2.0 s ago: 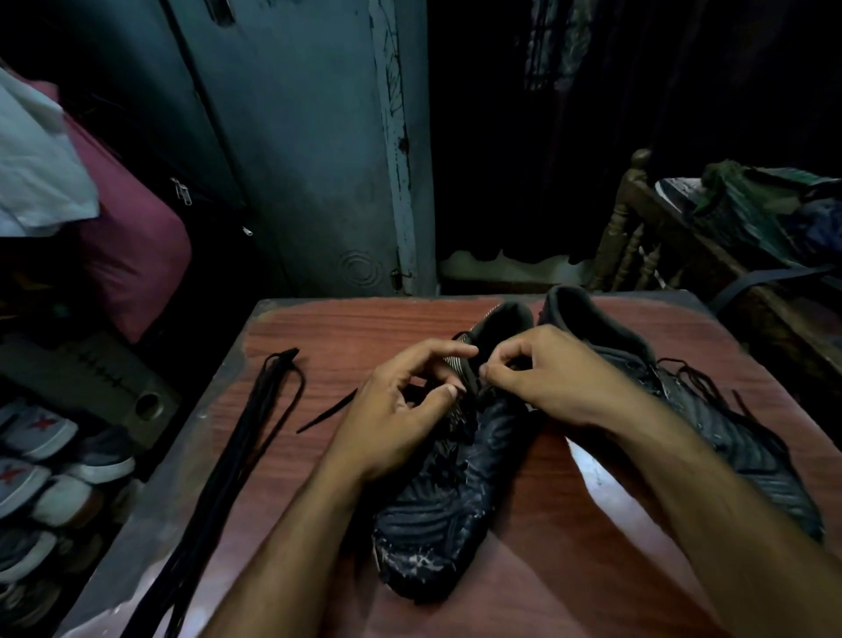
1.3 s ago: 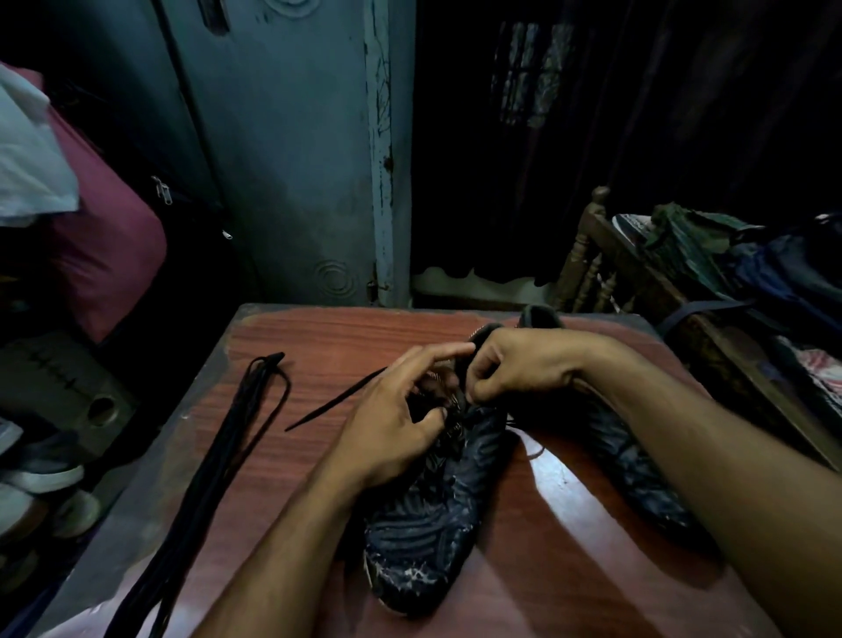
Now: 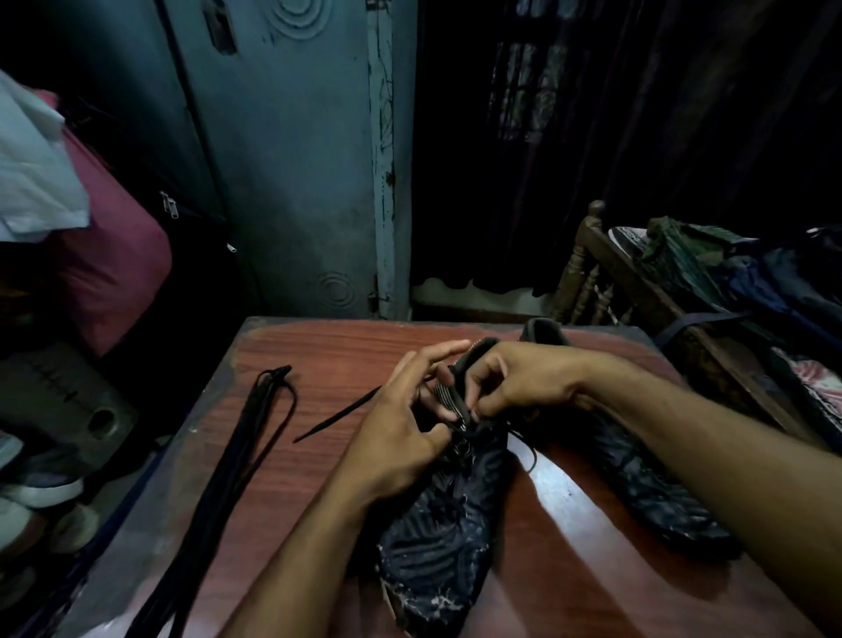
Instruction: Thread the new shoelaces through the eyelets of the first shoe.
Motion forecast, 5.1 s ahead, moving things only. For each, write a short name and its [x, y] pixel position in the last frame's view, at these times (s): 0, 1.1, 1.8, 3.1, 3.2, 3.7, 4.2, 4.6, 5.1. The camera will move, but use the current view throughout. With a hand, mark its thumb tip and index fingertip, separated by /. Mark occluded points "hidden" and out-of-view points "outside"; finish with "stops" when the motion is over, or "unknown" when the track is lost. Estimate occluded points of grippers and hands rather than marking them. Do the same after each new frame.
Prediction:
black shoelace: [463, 434] [461, 432] [464, 439] [462, 444] [462, 443] [456, 451] [455, 447] [469, 403] [458, 362]
left hand: [444, 426]/[470, 345] [446, 423]/[469, 401] [460, 424]/[460, 419] [462, 425]/[463, 415] [450, 426]/[458, 406] [440, 418]/[446, 408] [441, 426]/[445, 408] [419, 407]/[428, 355] [407, 381]/[395, 406]
right hand: [475, 415]/[469, 414] [490, 372]/[482, 376] [469, 421]/[462, 405] [469, 421]/[466, 408] [471, 422]/[466, 408] [457, 435]/[468, 413] [465, 416]/[468, 403] [535, 329]/[518, 326] [478, 244]/[467, 225]

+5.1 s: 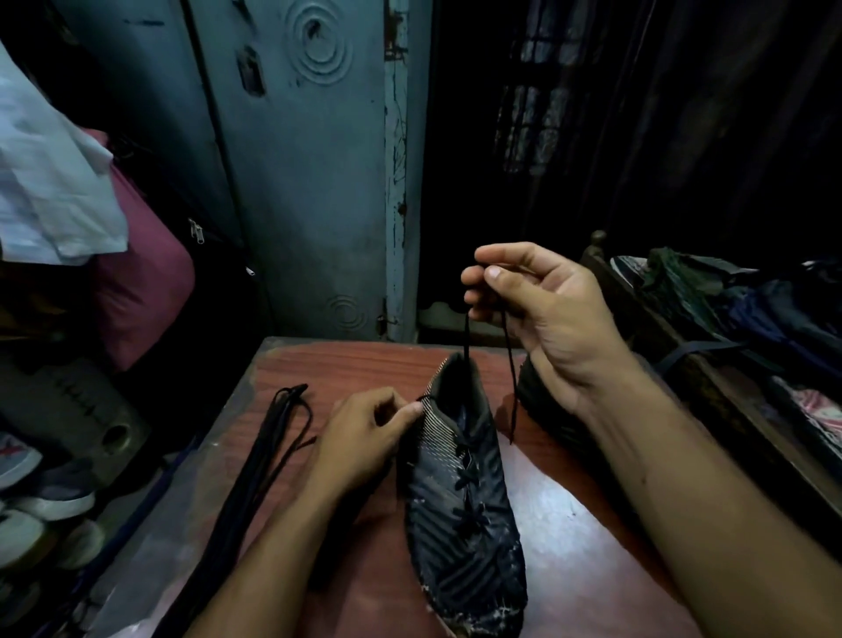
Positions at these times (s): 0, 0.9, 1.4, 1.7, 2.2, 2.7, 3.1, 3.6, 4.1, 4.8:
scuffed black shoe: [460, 497] [460, 496] [466, 492] [465, 491] [462, 501] [462, 504] [467, 504] [474, 494] [483, 479] [432, 454]
black ribbed shoe: [546, 408] [546, 408] [546, 408] [546, 408] [546, 408] [546, 408] [546, 408] [546, 408] [716, 480] [560, 508]
black shoelace: [468, 381] [464, 396] [473, 353] [468, 370] [462, 445] [467, 448] [494, 471] [486, 469] [478, 468] [478, 468]
left hand: [419, 400]/[406, 424] [425, 396]/[422, 353] [431, 406]/[446, 362] [437, 411]/[442, 359] [435, 414]/[437, 375] [431, 421]/[461, 398] [474, 437]/[474, 417] [478, 427]/[473, 387] [446, 500]/[440, 462] [473, 587]/[452, 477]
right hand: [487, 275]/[478, 259] [465, 318]/[461, 299] [491, 248]/[474, 232] [495, 282]/[479, 263] [465, 373]/[444, 383] [480, 383]/[466, 373] [491, 396]/[473, 402] [482, 392]/[474, 377] [521, 390]/[509, 379] [508, 513]/[511, 453]

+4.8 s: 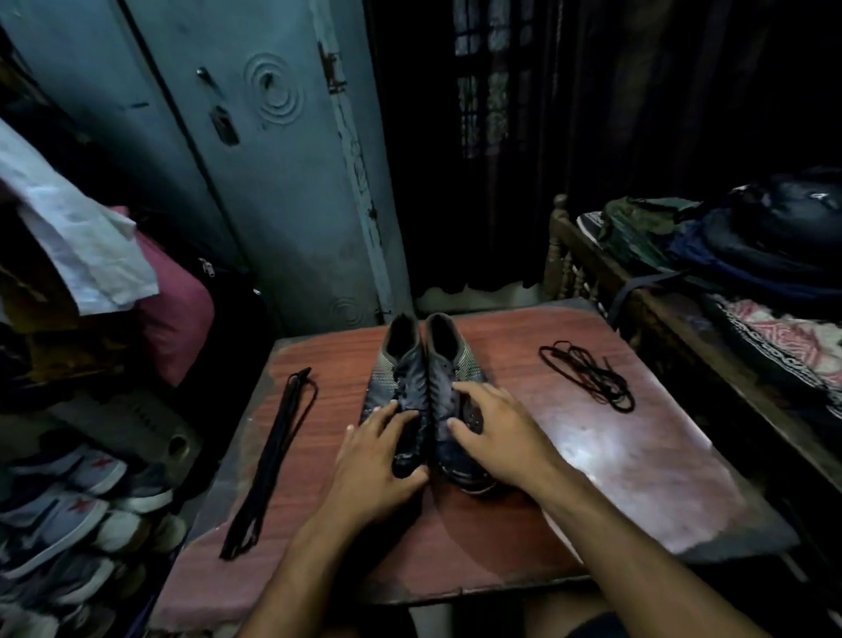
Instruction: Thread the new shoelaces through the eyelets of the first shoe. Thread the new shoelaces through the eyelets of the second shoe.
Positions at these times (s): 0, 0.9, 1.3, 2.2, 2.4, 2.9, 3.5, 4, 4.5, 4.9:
scuffed black shoe: [397, 392] [405, 372] stops
black ribbed shoe: [454, 395] [508, 381] [513, 377] [518, 388] stops
black shoelace: [589, 375] [589, 375] [585, 373] [603, 393] [606, 390] [599, 404] [592, 410] [600, 352] [599, 195] [580, 323]
left hand: [426, 465]/[416, 407] [567, 452]/[546, 415] [569, 441]/[548, 410] [587, 353]/[585, 356] [596, 353]/[598, 346] [609, 358]/[607, 363] [619, 373]/[615, 363] [584, 247]/[592, 247] [504, 253]/[513, 248] [523, 291]/[531, 287]
right hand: [449, 419]/[452, 382] [611, 368]/[634, 370] [620, 368]/[624, 369] [640, 378]/[642, 379] [641, 379]/[643, 381] [634, 383]/[635, 386] [635, 384]/[637, 384] [604, 325]/[595, 332] [635, 86]/[589, 145] [564, 267]/[556, 302]

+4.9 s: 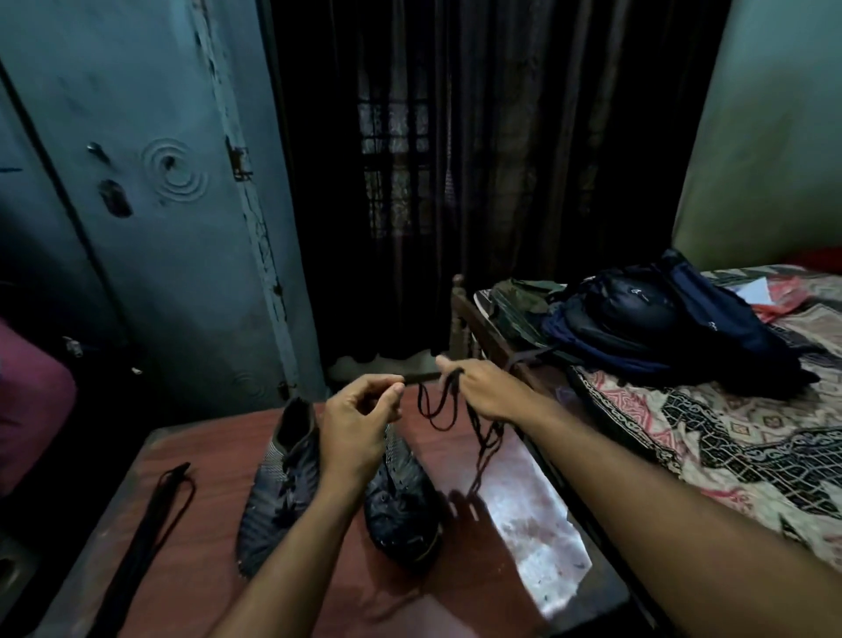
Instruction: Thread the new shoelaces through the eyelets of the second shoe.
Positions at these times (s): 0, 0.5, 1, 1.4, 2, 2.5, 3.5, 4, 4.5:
black shoelace: [454, 408] [441, 358] [410, 411] [423, 444] [415, 436] [421, 447] [405, 445] [406, 469] [443, 463]
left hand: [397, 385]/[404, 382] [370, 393]/[377, 388] [363, 340]/[365, 337] [386, 427]/[385, 426] [407, 459]/[415, 468] [365, 469]/[375, 431] [362, 456]/[375, 456] [375, 432]/[384, 428] [392, 433]/[397, 418]
right hand: [437, 359]/[435, 387] [464, 296]/[457, 317] [423, 410]/[416, 414] [440, 395]/[436, 412] [410, 390]/[416, 406] [461, 397]/[463, 409] [463, 420]/[465, 404] [421, 442]/[414, 414] [419, 394]/[413, 395]

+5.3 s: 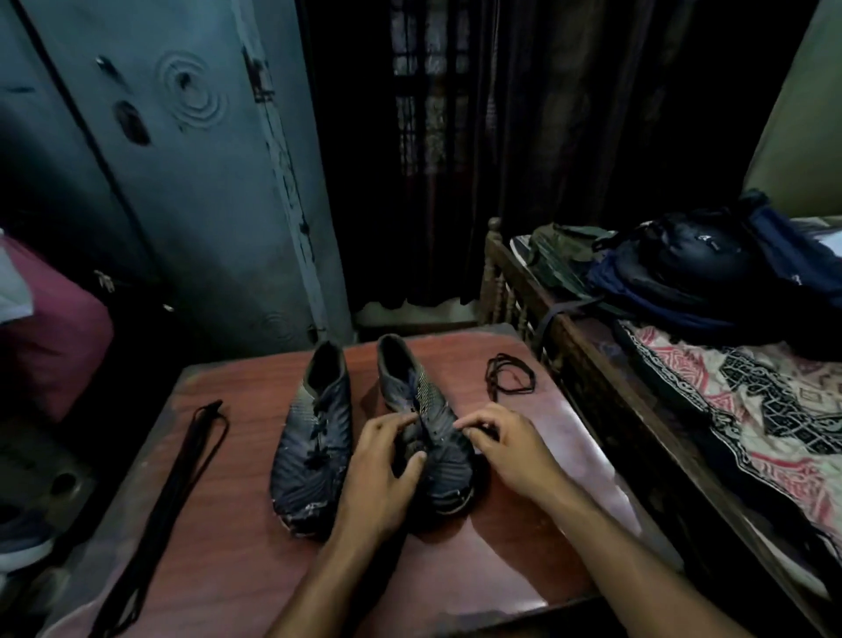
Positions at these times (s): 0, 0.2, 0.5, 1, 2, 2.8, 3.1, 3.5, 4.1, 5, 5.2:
black ribbed shoe: [426, 424] [415, 421] [415, 421] [416, 371] [417, 364] [419, 363] [419, 363] [420, 363] [423, 363] [424, 370] [425, 370]
black shoelace: [509, 378] [505, 378] [504, 380] [510, 377] [501, 361] [502, 360] stops
left hand: [417, 457]/[418, 419] [389, 473]/[397, 441] [377, 464]/[369, 445] [412, 401]/[419, 391] [415, 390]/[425, 372] [417, 389]/[426, 373] [417, 390]/[426, 373] [420, 388]/[426, 377] [426, 392]/[432, 370] [431, 396]/[431, 386] [429, 392]/[429, 383]
right hand: [466, 434]/[453, 430] [458, 443]/[448, 440] [445, 435]/[439, 433] [439, 384]/[435, 382] [442, 374]/[432, 370] [445, 373]/[436, 370] [443, 374]/[436, 371] [446, 375]/[430, 371] [445, 376]/[438, 372] [444, 382]/[436, 377] [443, 369]/[438, 368]

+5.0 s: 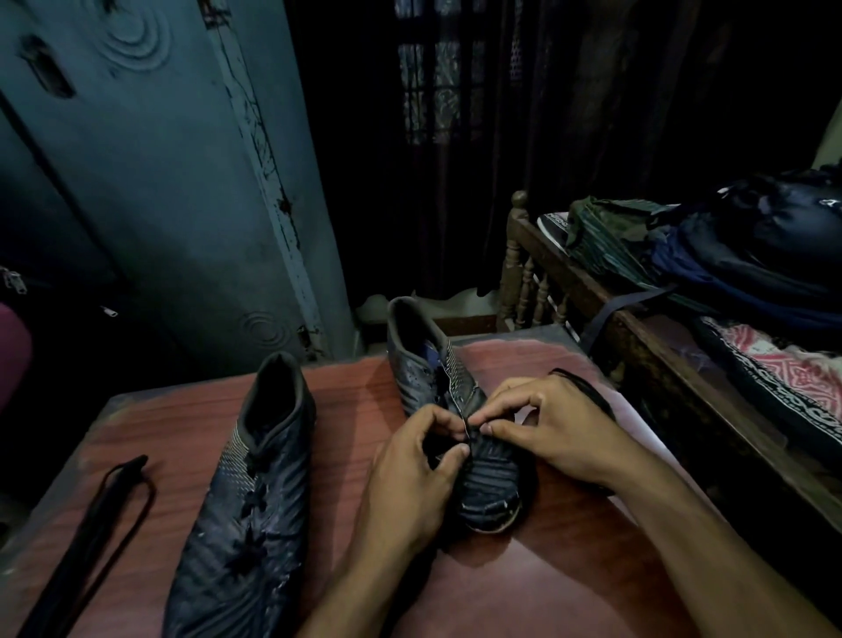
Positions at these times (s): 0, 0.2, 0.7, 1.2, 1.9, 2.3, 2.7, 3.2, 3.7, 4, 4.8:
black ribbed shoe: [454, 413] [454, 414] [450, 411] [456, 407] [454, 411] [453, 410] [456, 411] [460, 408] [462, 409] [473, 410] [479, 420]
left hand: [463, 448]/[463, 435] [460, 442]/[460, 430] [437, 446]/[453, 420] [440, 435]/[463, 397] [455, 447]/[462, 418] [452, 449]/[458, 423] [448, 449]/[452, 428] [445, 441]/[456, 390] [439, 425]/[445, 402] [455, 432]/[451, 398] [451, 438]/[451, 411]
right hand: [484, 428]/[472, 422] [483, 408]/[475, 407] [464, 417]/[453, 414] [473, 421]/[469, 422] [465, 431]/[477, 425] [470, 430]/[466, 425] [469, 432]/[467, 426] [466, 428]/[458, 424] [463, 413]/[460, 414] [471, 417]/[467, 415] [471, 418]/[474, 417]

